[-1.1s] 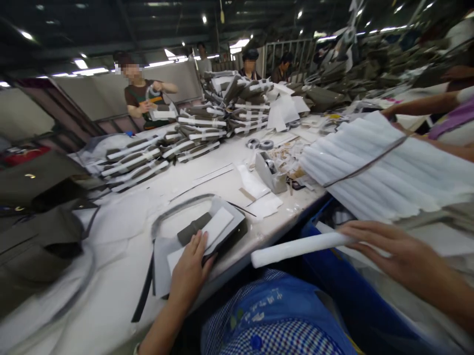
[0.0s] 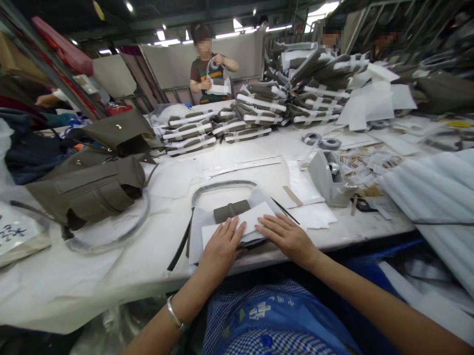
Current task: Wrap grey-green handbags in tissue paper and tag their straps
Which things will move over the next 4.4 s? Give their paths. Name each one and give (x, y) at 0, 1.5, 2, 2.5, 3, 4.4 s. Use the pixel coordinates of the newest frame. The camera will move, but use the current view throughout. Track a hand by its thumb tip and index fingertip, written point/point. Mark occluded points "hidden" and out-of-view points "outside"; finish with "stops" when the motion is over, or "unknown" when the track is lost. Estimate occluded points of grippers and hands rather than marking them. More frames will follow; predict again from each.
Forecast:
grey-green handbag with tissue and white pad: (233, 222) (235, 224) (231, 222) (229, 215) (226, 214) (226, 219)
white foam stick: hidden hidden (260, 229) (250, 224) (250, 222) (257, 226)
thin tissue paper strip: (296, 182) (296, 182) (296, 182) (297, 193) (299, 200) (272, 257)
left hand: (241, 248)/(245, 224) (240, 244)/(253, 226) (235, 242)/(242, 224) (228, 237)/(227, 219) (230, 235)/(225, 217) (230, 238)/(236, 220)
right hand: (271, 235)/(256, 227) (286, 238)/(289, 224) (291, 218)/(284, 209) (288, 190)/(283, 190) (290, 201)/(290, 193) (271, 201)/(264, 198)

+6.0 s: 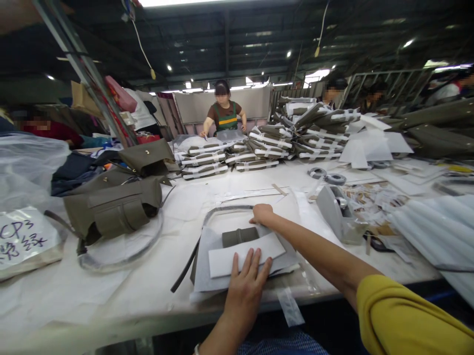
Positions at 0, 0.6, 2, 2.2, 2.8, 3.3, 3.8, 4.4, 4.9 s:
thin tissue paper strip: (278, 258) (277, 255) (270, 250) (270, 251) (265, 251) (268, 251) (272, 254) stops
left hand: (266, 278)/(272, 259) (265, 278)/(271, 258) (261, 275)/(268, 254) (264, 275)/(273, 257) (268, 277)/(274, 259) (266, 278)/(275, 260) (272, 282)/(275, 257) (273, 271)/(275, 256) (271, 270)/(275, 256)
right hand: (249, 216)/(252, 213) (250, 221)/(252, 215) (285, 270)/(272, 266) (285, 282)/(278, 276) (257, 240)/(256, 234) (277, 265)/(266, 255) (290, 271)/(279, 270) (300, 280)/(289, 273) (289, 285)/(281, 280)

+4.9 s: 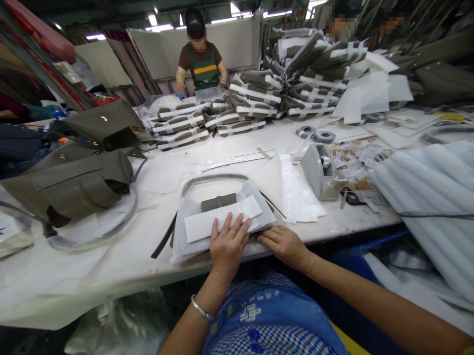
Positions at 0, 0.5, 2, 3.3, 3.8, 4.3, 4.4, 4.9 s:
piece of clear tape: hidden hidden hidden hidden hidden hidden (340, 167) (352, 212)
right hand: (264, 242)/(257, 239) (262, 243)/(260, 247) (260, 245)/(253, 245) (251, 222)/(250, 220) (333, 158)/(334, 164) unknown

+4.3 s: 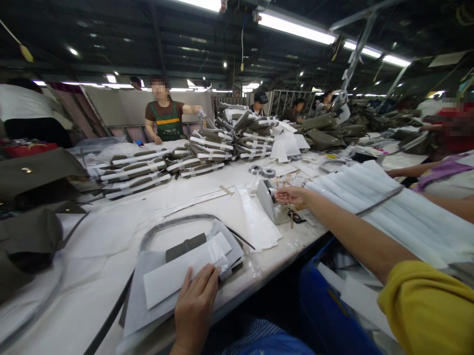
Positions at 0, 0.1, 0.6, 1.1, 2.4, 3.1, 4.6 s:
piece of clear tape: hidden (279, 196) (296, 230) (302, 223) (220, 267) (221, 268) hidden

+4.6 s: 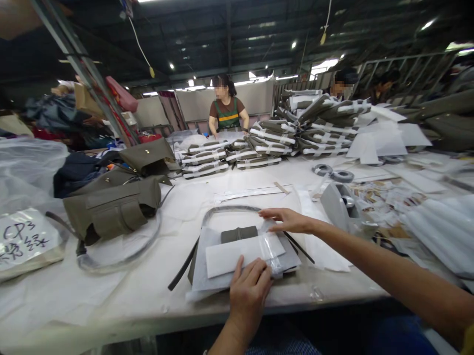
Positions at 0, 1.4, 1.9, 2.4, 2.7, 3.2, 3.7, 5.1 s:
grey-green handbag with tissue and white pad: (241, 252) hidden (240, 249) (241, 249) (243, 254) (242, 251) (250, 243) (249, 237)
thin tissue paper strip: (270, 251) hidden (267, 248) (268, 247) (269, 247) (266, 248) (280, 237) (276, 234)

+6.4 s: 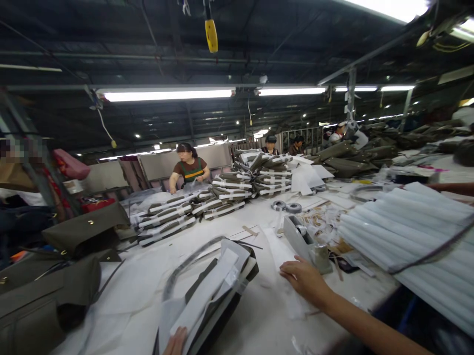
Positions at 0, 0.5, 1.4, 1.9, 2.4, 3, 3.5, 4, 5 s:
grey-green handbag with tissue and white pad: hidden hidden (204, 282) (237, 312) (234, 322) (235, 319) (238, 313) stops
thin tissue paper strip: hidden hidden (223, 250) (260, 277) (256, 274) (257, 273) (264, 294) (262, 294) (259, 282)
thin tissue paper strip: (285, 271) (273, 307) outside (221, 310) (206, 304) (200, 297) (192, 335) (190, 343) (197, 344)
right hand: (282, 273)/(278, 277) outside/(265, 350) outside/(210, 335) (221, 289)/(217, 283) (197, 282)/(204, 285) (188, 271)/(190, 274) outside outside unknown

